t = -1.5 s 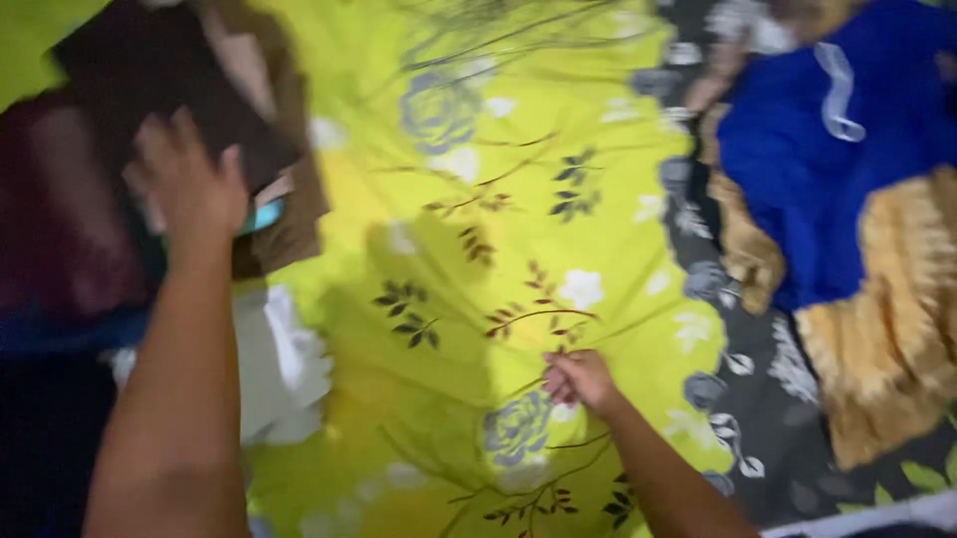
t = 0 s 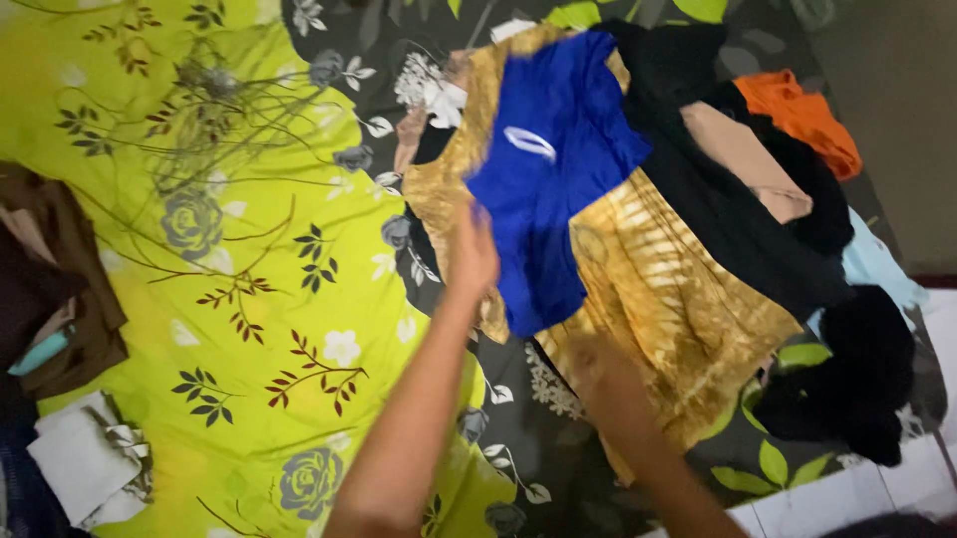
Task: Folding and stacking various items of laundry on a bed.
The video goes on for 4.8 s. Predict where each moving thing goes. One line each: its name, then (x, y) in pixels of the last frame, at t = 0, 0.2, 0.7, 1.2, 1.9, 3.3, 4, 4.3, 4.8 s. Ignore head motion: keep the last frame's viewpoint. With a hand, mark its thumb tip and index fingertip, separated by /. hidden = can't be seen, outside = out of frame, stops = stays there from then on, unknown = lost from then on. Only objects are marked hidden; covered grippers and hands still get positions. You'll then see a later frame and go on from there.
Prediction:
blue drawstring shorts: (550, 172) (566, 207) (463, 395) (396, 379) (321, 381) (371, 447) (431, 454) (437, 482) (365, 431)
thin wire hanger: hidden hidden (372, 339) (332, 316) (238, 130) hidden hidden hidden hidden
left hand: (487, 215)/(479, 197) (523, 360)/(528, 353) (279, 424)/(312, 396) (228, 433)/(222, 421) (225, 475)/(216, 469) outside outside outside outside
right hand: (577, 364)/(577, 347) (543, 293)/(574, 234) (381, 350)/(389, 329) (323, 285)/(327, 280) (238, 100)/(253, 69) outside (430, 454)/(409, 480) (398, 471)/(391, 494) outside

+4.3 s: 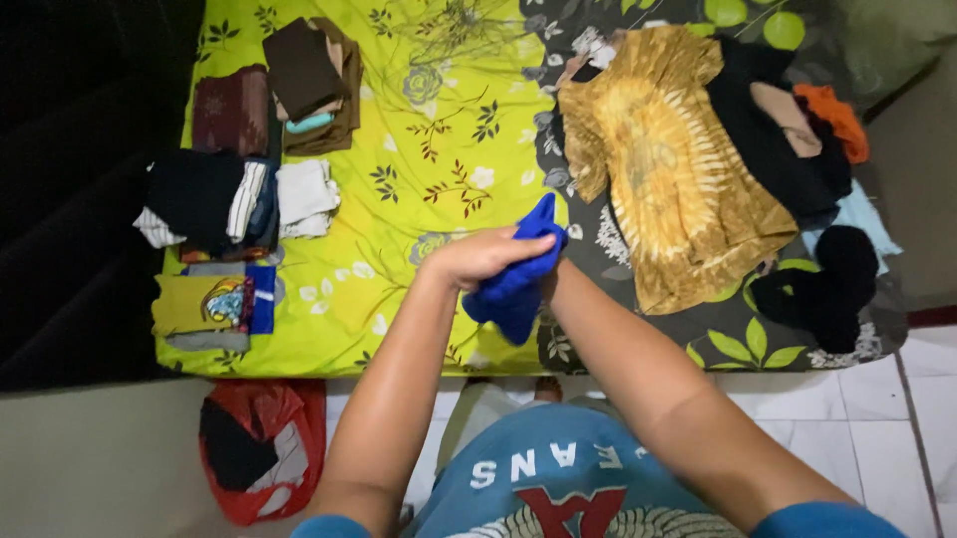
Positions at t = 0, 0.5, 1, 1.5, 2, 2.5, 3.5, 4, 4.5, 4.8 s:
blue drawstring shorts: (516, 281) (480, 218) (472, 171) (452, 230) (436, 262) (435, 267) (487, 157) (534, 232) (538, 200) (513, 200)
left hand: (543, 232)/(559, 242) (377, 182)/(393, 196) (456, 200)/(469, 178) (452, 253)/(458, 232) (452, 268)/(461, 255) (382, 205)/(381, 206) (441, 178)/(396, 131) (422, 199)/(420, 193) (480, 219)/(507, 188) (438, 148)/(435, 128)
right hand: (517, 206)/(505, 225) (625, 218)/(617, 211) (442, 199)/(441, 191) (461, 219)/(451, 232) (460, 246)/(450, 242) (485, 258)/(473, 245) (606, 84)/(611, 59) (660, 124)/(644, 115) (601, 110)/(592, 99) (594, 122)/(590, 107)

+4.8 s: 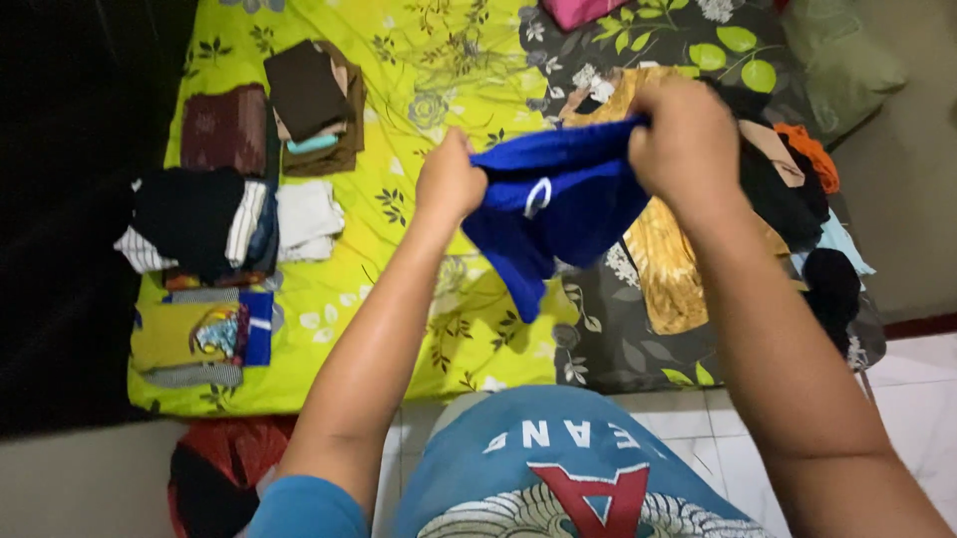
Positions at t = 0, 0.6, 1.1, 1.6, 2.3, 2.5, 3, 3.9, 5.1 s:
blue drawstring shorts: (550, 202) (510, 199) (488, 143) (470, 184) (508, 176) (506, 167) (499, 109) (492, 257) (507, 123)
left hand: (466, 156)/(462, 137) (405, 117)/(406, 90) (312, 109)/(309, 70) (344, 128)/(357, 110) (329, 132)/(341, 114) (391, 141)/(413, 138) (395, 82)/(408, 73) (470, 344)/(474, 322) (427, 130)/(433, 114)
right hand: (642, 120)/(638, 105) (613, 133)/(610, 125) (726, 121)/(725, 101) (601, 163)/(602, 147) (717, 173)/(712, 163) (633, 140)/(629, 134) (619, 68)/(618, 52) (557, 324)/(565, 309) (589, 120)/(591, 108)

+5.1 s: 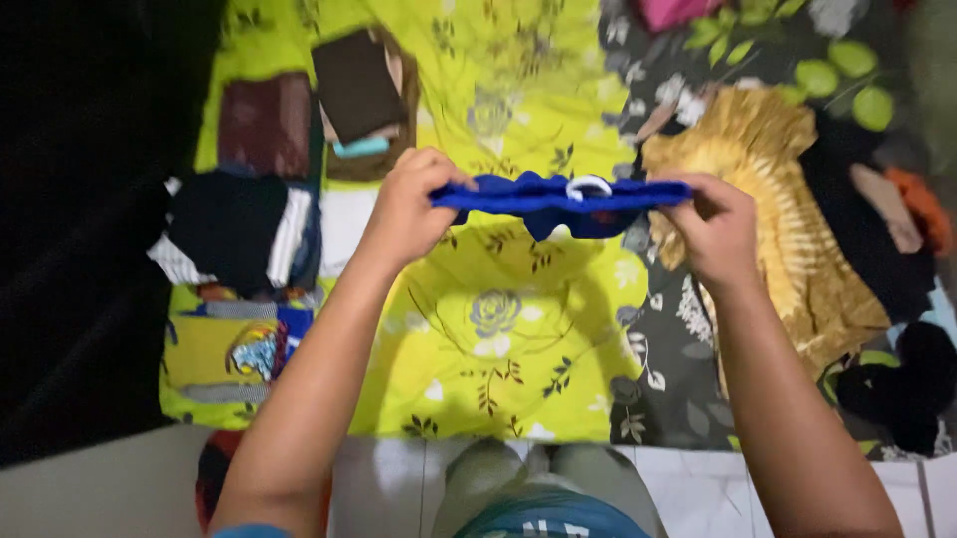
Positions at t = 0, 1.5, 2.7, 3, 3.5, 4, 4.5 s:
blue drawstring shorts: (556, 203) (637, 194) (615, 259) (619, 277) (617, 271) (648, 248) (740, 286)
left hand: (455, 206)/(464, 188) (456, 110)/(452, 64) (510, 183)/(502, 154) (541, 209)/(546, 152) (494, 187)/(539, 168) (552, 146)/(565, 123) (621, 254)/(619, 205)
right hand: (660, 207)/(664, 191) (922, 93)/(913, 61) (819, 231)/(858, 226) (790, 260)/(872, 252) (781, 250)/(773, 215) (788, 251)/(827, 230) (860, 231)/(932, 227)

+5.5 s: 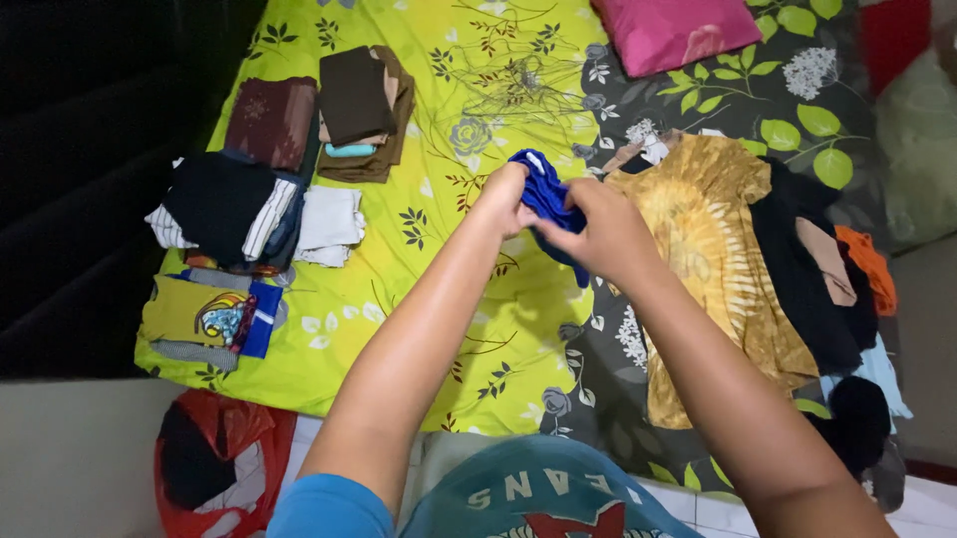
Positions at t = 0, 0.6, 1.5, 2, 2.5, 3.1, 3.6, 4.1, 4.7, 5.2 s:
blue drawstring shorts: (550, 209) (502, 208) (515, 325) (508, 302) (515, 313) (385, 354) (241, 311) (262, 318) stops
yellow tie-dye shirt: (706, 262) (706, 262) (706, 262) (706, 262) (706, 262) (706, 262) (706, 262) (706, 262) (706, 262) (700, 282)
left hand: (529, 168)/(548, 170) (480, 151)/(483, 140) (524, 407)/(516, 394) (483, 318)/(457, 316) (502, 330)/(503, 329) (377, 379)/(373, 380) (270, 354)/(256, 359) (413, 393)/(402, 383) (601, 314)/(593, 312) (639, 303)/(626, 310)
right hand: (545, 225)/(570, 209) (531, 172)/(525, 149) (554, 380)/(549, 366) (526, 287)/(534, 266) (536, 324)/(536, 324) (418, 338)/(409, 334) (281, 293)/(273, 288) (505, 413)/(504, 407) (642, 346)/(660, 329) (671, 341)/(672, 339)

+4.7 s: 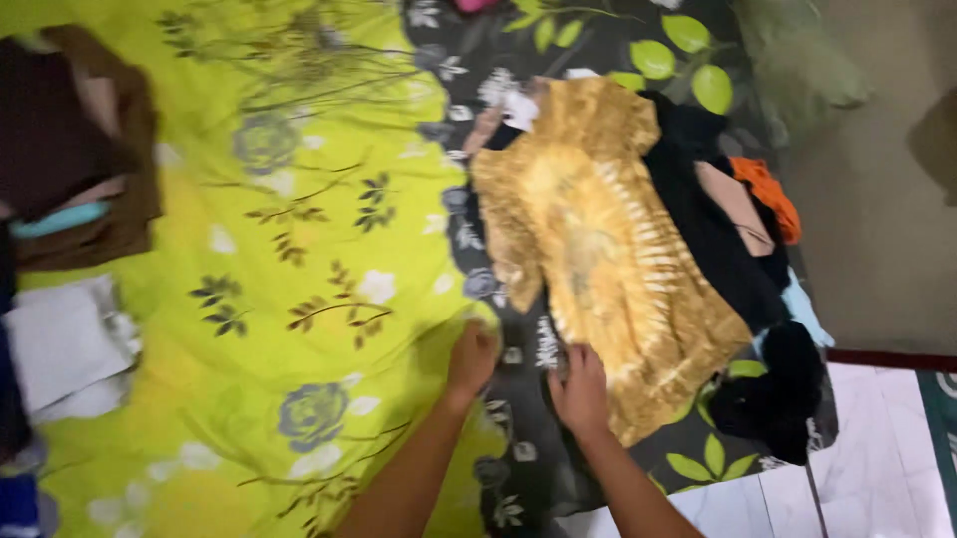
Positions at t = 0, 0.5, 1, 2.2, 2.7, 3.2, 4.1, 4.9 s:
yellow tie-dye shirt: (598, 247) (595, 245) (600, 319) (587, 323) (472, 241) (508, 288) (556, 352) (480, 471)
thin wire hanger: hidden (528, 92) (514, 203) (527, 155) hidden hidden hidden hidden
left hand: (494, 335)/(486, 332) (537, 298)/(524, 305) (506, 354)/(469, 345) (461, 287)/(461, 290) (431, 282)/(441, 271) unknown
right hand: (552, 376)/(568, 348) (584, 357)/(584, 348) (574, 457)/(571, 455) (541, 113)/(532, 149) unknown

